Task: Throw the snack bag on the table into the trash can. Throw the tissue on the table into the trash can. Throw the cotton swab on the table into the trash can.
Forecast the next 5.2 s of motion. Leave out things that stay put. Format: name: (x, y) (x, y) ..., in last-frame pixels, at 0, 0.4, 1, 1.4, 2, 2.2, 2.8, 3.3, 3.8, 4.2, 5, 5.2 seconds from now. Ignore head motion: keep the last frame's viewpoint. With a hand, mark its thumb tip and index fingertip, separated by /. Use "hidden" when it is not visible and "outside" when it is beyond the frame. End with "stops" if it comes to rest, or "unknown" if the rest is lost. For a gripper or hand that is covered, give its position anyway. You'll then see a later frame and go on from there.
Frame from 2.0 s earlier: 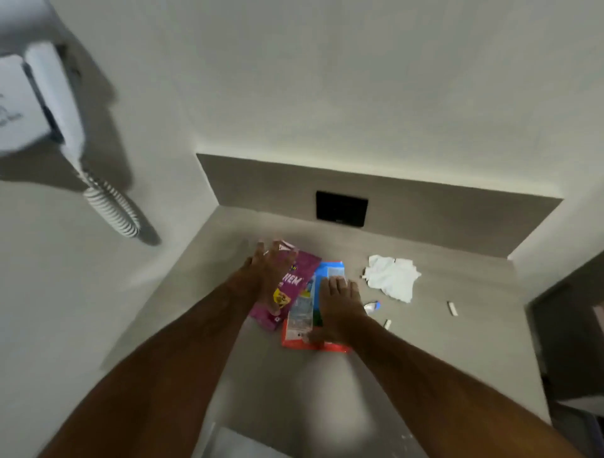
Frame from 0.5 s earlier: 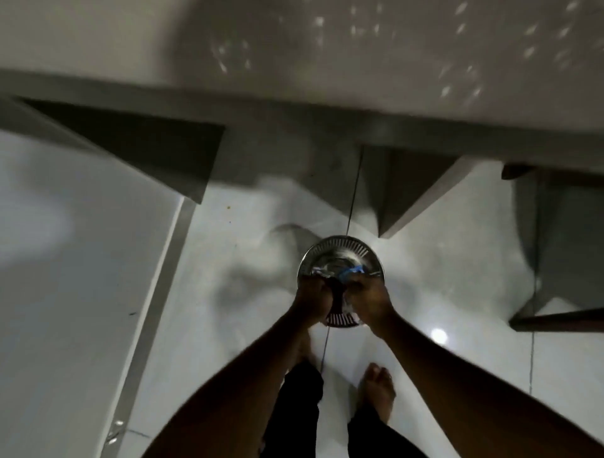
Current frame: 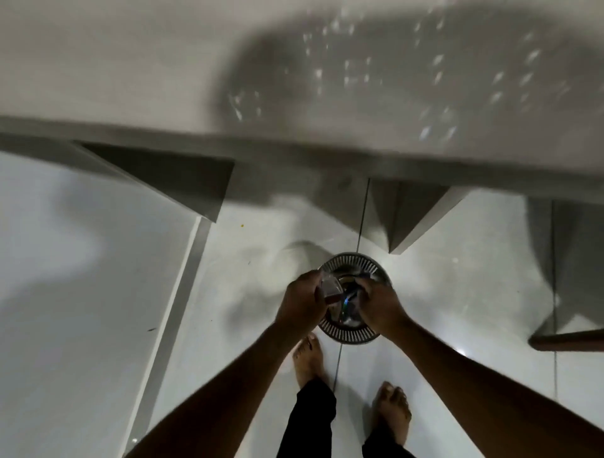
white tissue: outside outside outside outside (366, 49) (369, 297) (358, 283) (369, 286) stops
left hand: (318, 288)/(327, 282) (268, 274)/(301, 252) outside outside (254, 59)/(212, 35) (341, 312)/(341, 299) (321, 294)/(326, 285) (119, 91)/(156, 111) outside outside (336, 302)/(330, 285) (338, 304)/(341, 270)
right hand: (361, 291)/(353, 280) (336, 279)/(338, 283) outside outside unknown

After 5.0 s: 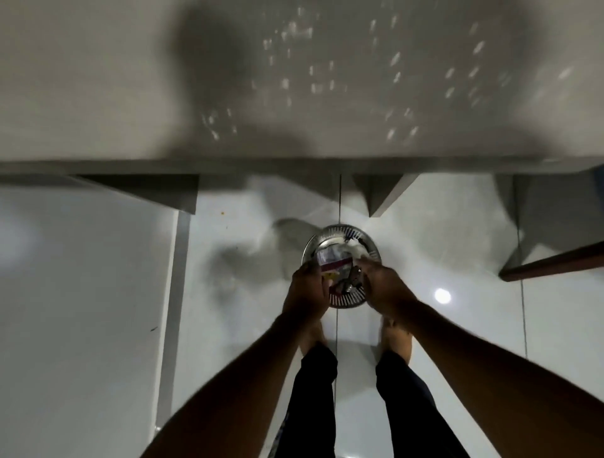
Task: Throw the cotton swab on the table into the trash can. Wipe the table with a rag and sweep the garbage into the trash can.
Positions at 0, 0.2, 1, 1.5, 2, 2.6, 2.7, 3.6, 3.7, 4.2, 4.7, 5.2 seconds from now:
coral red rag: outside outside outside outside (476, 251) (407, 284) (432, 298) outside outside (296, 271) (347, 269) hidden
perforated metal trash can: (341, 266) (341, 266) (341, 266) (341, 266) (341, 266) (330, 254) (321, 254) (304, 299) (285, 296) (294, 284) (343, 288) hidden
left hand: (328, 276)/(320, 261) (332, 284)/(330, 252) outside outside (403, 316)/(396, 277) (315, 279)/(303, 275) (321, 283)/(292, 280) (286, 358)/(263, 345) (271, 350)/(251, 334) (284, 301)/(278, 299) (334, 304)/(332, 300) unknown
right hand: (365, 275)/(356, 258) (383, 275)/(369, 228) outside outside (487, 244)/(493, 240) (396, 282)/(391, 268) (431, 325)/(407, 280) unknown

